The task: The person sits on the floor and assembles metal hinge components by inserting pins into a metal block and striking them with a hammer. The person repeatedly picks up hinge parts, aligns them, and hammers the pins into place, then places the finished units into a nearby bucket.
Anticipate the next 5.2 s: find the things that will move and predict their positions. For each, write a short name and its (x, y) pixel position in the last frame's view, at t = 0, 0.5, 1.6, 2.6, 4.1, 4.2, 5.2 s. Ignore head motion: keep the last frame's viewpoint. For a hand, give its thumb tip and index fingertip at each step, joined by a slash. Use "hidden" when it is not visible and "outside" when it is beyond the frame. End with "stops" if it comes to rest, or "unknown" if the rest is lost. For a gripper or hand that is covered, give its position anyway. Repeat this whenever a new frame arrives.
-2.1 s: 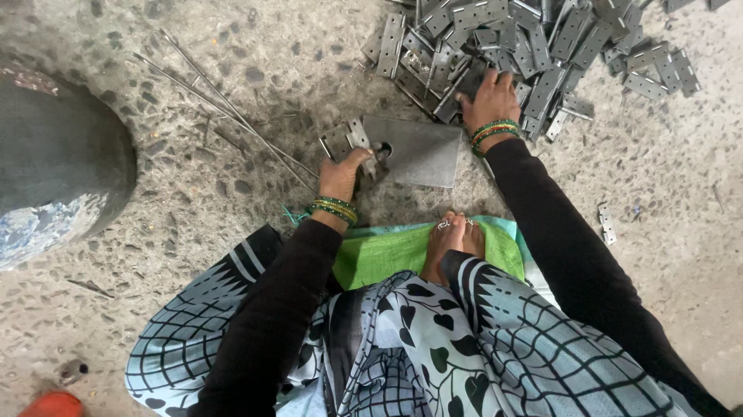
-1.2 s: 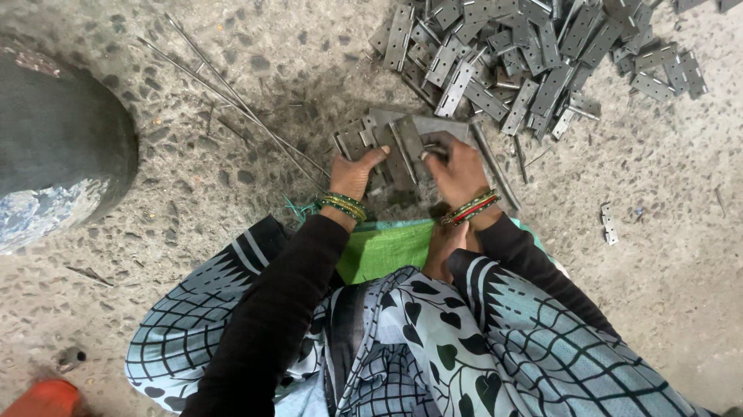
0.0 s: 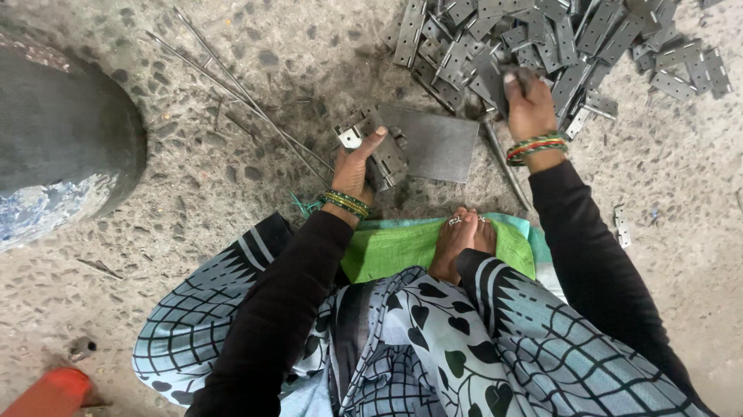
stack of steel hinges: (371, 148) (369, 149) (371, 157) (365, 150) (373, 155) (373, 154) (328, 127)
steel hinge with screw holes: (493, 81) (464, 125) (414, 142) hidden hidden hidden hidden
steel hinge with screw holes: hidden hidden hidden (518, 81) (406, 153) (413, 157) hidden
left hand: (379, 132)/(369, 129) (378, 136)/(375, 131) (387, 140)/(364, 156) (375, 135)/(370, 129) (402, 151)/(387, 142) (400, 151)/(386, 138) (338, 117)/(327, 116)
right hand: (510, 74)/(503, 67) (467, 137)/(461, 136) (430, 151)/(431, 133) (522, 111)/(512, 108) (421, 170)/(423, 160) (427, 167)/(426, 161) (429, 191)/(430, 123)

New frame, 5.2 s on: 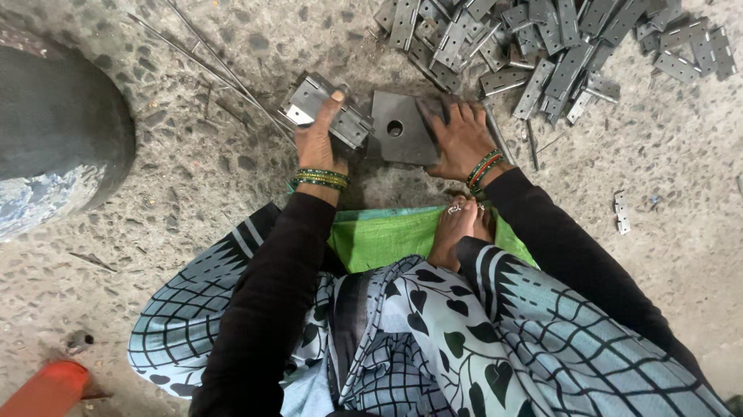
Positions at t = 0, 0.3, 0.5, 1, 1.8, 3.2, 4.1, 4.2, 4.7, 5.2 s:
rectangular steel block with a hole: (418, 130) (416, 134) (397, 123) stops
hammer with a steel rod handle: (498, 139) (498, 139) (498, 139) (507, 133) (430, 142) (553, 162) (437, 124) (478, 122) (471, 128) (476, 128)
stack of steel hinges: (326, 111) (334, 107) (338, 111) (404, 129) (405, 133) (406, 130) (409, 136) (410, 131) (388, 125) hidden
left hand: (336, 100)/(325, 101) (346, 98)/(335, 90) (358, 107)/(344, 95) (426, 148)/(412, 113) (416, 155)/(414, 116) (418, 148)/(416, 113) (419, 151)/(416, 114) (420, 151)/(420, 114) (409, 144)/(396, 115) (159, 53)/(57, 14)
right hand: (429, 177)/(429, 108) (433, 178)/(417, 106) (416, 171)/(392, 98) (489, 157)/(510, 138) (432, 165)/(440, 169) (504, 183)/(481, 171) (469, 172)/(463, 180) (481, 170)/(473, 175) (475, 155)/(484, 157) (514, 126)/(527, 115)

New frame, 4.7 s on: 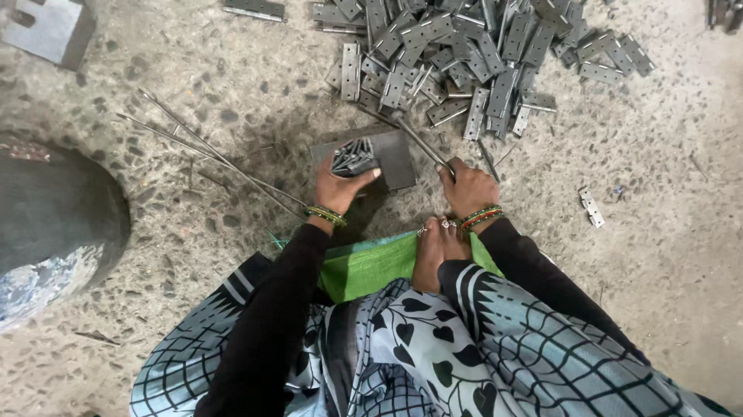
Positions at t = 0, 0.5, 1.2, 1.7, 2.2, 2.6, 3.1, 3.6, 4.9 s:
stack of steel hinges: hidden hidden (357, 189) (338, 169) (345, 171) (341, 178) (364, 183) (358, 179) (332, 188)
steel hinge with screw holes: hidden hidden (516, 113) (421, 98) (386, 135) (362, 182) (377, 180) hidden hidden
steel hinge with screw holes: hidden hidden hidden hidden hidden hidden hidden (500, 107) (351, 212)
left hand: (376, 171)/(360, 147) (128, 139)/(41, 123) (354, 185)/(357, 165) (356, 173)/(350, 159) (358, 167)/(344, 160) (350, 168)/(354, 169) (359, 174)/(356, 174) (342, 157)/(357, 154) (331, 161)/(338, 172)
right hand: (442, 170)/(452, 171) (475, 137)/(485, 125) (527, 126)/(533, 114) (436, 136)/(435, 113) (405, 153)/(409, 156) (377, 191)/(384, 184) (411, 162)/(404, 168) (484, 133)/(514, 115) (366, 220)/(357, 196)

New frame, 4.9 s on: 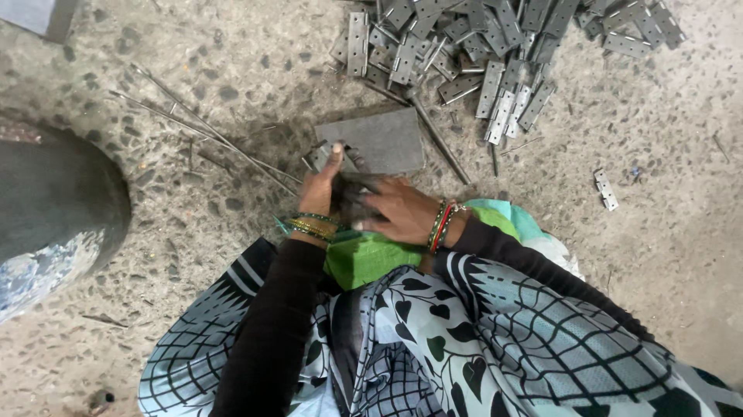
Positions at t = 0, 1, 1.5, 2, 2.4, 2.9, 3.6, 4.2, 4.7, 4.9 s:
steel hinge with screw holes: hidden (455, 85) (379, 156) (377, 154) hidden hidden hidden hidden hidden hidden
steel hinge with screw holes: hidden hidden hidden hidden hidden (519, 108) (408, 128) (376, 148) (370, 159) (372, 159)
left hand: (336, 144)/(343, 155) (339, 149)/(334, 154) (364, 153)/(341, 154) (354, 151)/(346, 143) (346, 148)/(349, 144) (345, 151)/(342, 144) (347, 149)/(347, 142) (361, 151)/(353, 149) (368, 157)/(352, 150) (368, 159)/(354, 149)
right hand: (370, 205)/(361, 180) (453, 123)/(450, 92) (397, 160)/(400, 167) (392, 148)/(391, 146) (410, 152)/(408, 146) (528, 108)/(545, 121) (411, 123)/(415, 128) (391, 166)/(396, 163) (387, 171)/(386, 173) (392, 169)/(388, 175)

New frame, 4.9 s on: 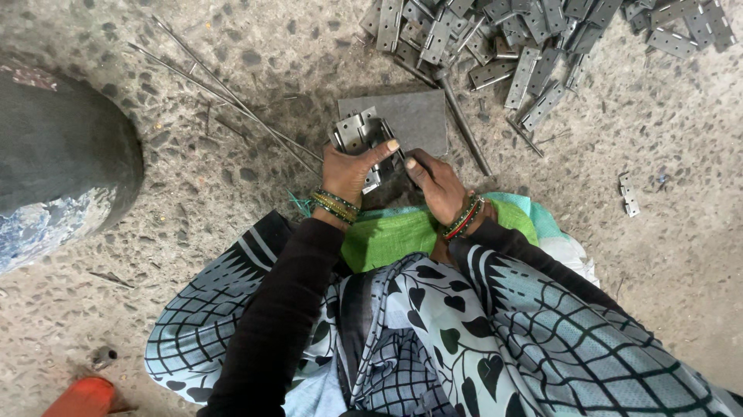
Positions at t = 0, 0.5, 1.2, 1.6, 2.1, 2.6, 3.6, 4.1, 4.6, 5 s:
steel hinge with screw holes: (542, 105) (542, 105) (548, 112) (535, 118) (482, 84) (436, 107) (394, 142) (379, 151) hidden hidden
steel hinge with screw holes: (521, 78) (521, 78) (521, 78) (521, 78) (521, 78) (521, 78) (521, 78) (521, 78) (533, 68) (532, 19)
left hand: (391, 146)/(376, 135) (383, 147)/(373, 129) (368, 133)/(371, 128) (367, 133)/(366, 132) (365, 135)/(362, 133) (368, 136)/(362, 127) (378, 138)/(357, 130) (365, 132)/(371, 127) (368, 135)/(365, 128) (367, 130)/(363, 123)
right hand: (414, 157)/(407, 164) (433, 141)/(434, 160) (524, 109)/(571, 91) (544, 117)/(549, 119) (501, 80)/(468, 87) (442, 96)/(433, 101) (419, 142)/(412, 140) (385, 183)/(385, 142) (509, 92)/(541, 76) (529, 55)/(553, 23)

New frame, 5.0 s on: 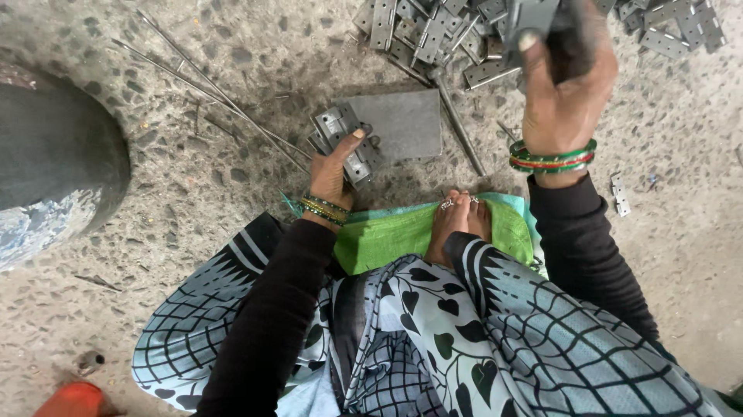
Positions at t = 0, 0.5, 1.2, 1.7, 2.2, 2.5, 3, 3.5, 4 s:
hammer with a steel rod handle: (459, 125) (459, 125) (459, 125) (459, 125) (459, 125) (459, 125) (459, 125) (436, 127) (457, 31)
stack of steel hinges: (344, 142) (344, 147) (359, 147) (350, 143) (351, 140) (350, 139) (353, 136) (371, 122) (389, 128)
steel hinge with screw holes: (531, 25) (414, 125) (408, 145) (418, 98) (396, 121) (379, 140) (375, 125) hidden hidden
left hand: (361, 134)/(357, 127) (358, 135)/(352, 126) (378, 140)/(347, 146) (367, 135)/(345, 137) (371, 134)/(354, 140) (372, 137)/(347, 135) (363, 135)/(357, 123) (392, 139)/(380, 117) (401, 143)/(398, 109)
right hand: (526, 61)/(551, 29) (418, 144)/(430, 111) (428, 140)/(417, 142) (425, 93)/(423, 90) (412, 137)/(411, 136) (405, 152)/(404, 149) (406, 155)/(406, 127) (453, 154)/(466, 131) (494, 118)/(477, 127)

